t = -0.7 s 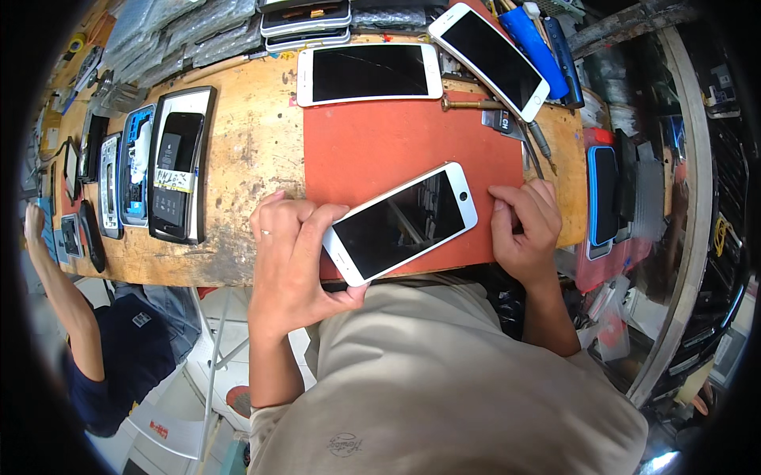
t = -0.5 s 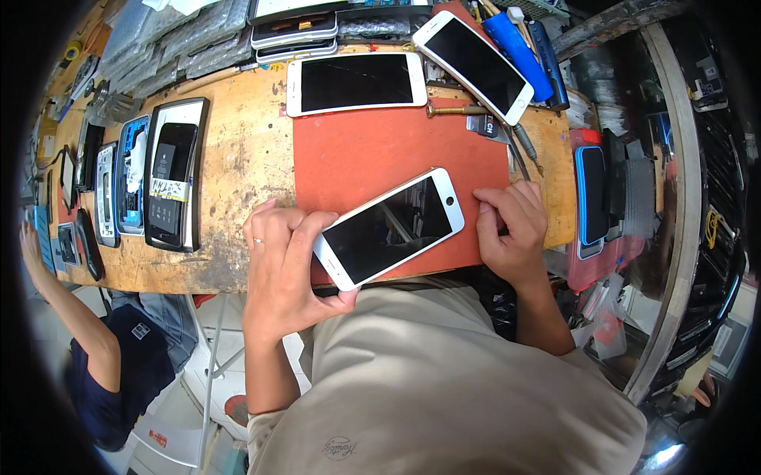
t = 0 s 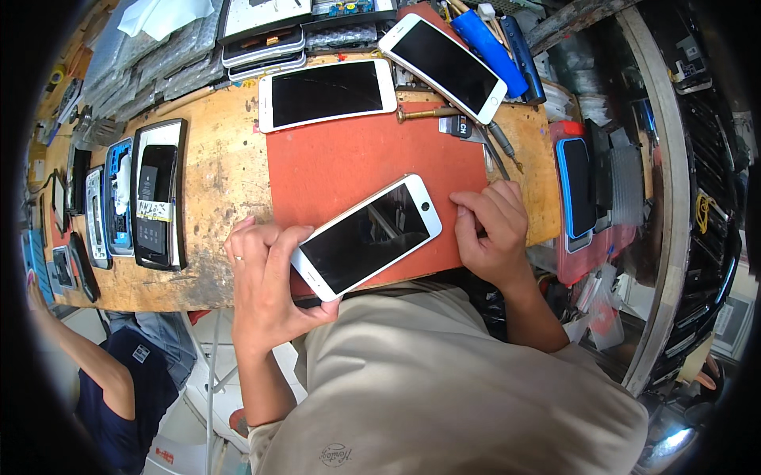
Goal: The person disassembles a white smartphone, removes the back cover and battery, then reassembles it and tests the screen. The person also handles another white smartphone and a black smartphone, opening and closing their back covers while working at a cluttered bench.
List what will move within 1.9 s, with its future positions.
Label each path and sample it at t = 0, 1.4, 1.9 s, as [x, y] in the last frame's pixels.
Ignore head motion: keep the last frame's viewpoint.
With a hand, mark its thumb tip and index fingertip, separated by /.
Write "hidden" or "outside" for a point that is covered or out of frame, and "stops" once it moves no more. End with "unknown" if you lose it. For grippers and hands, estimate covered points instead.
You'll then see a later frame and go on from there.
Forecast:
left hand: [328, 295]/[304, 233] [324, 293]/[306, 226] [336, 308]/[289, 237]

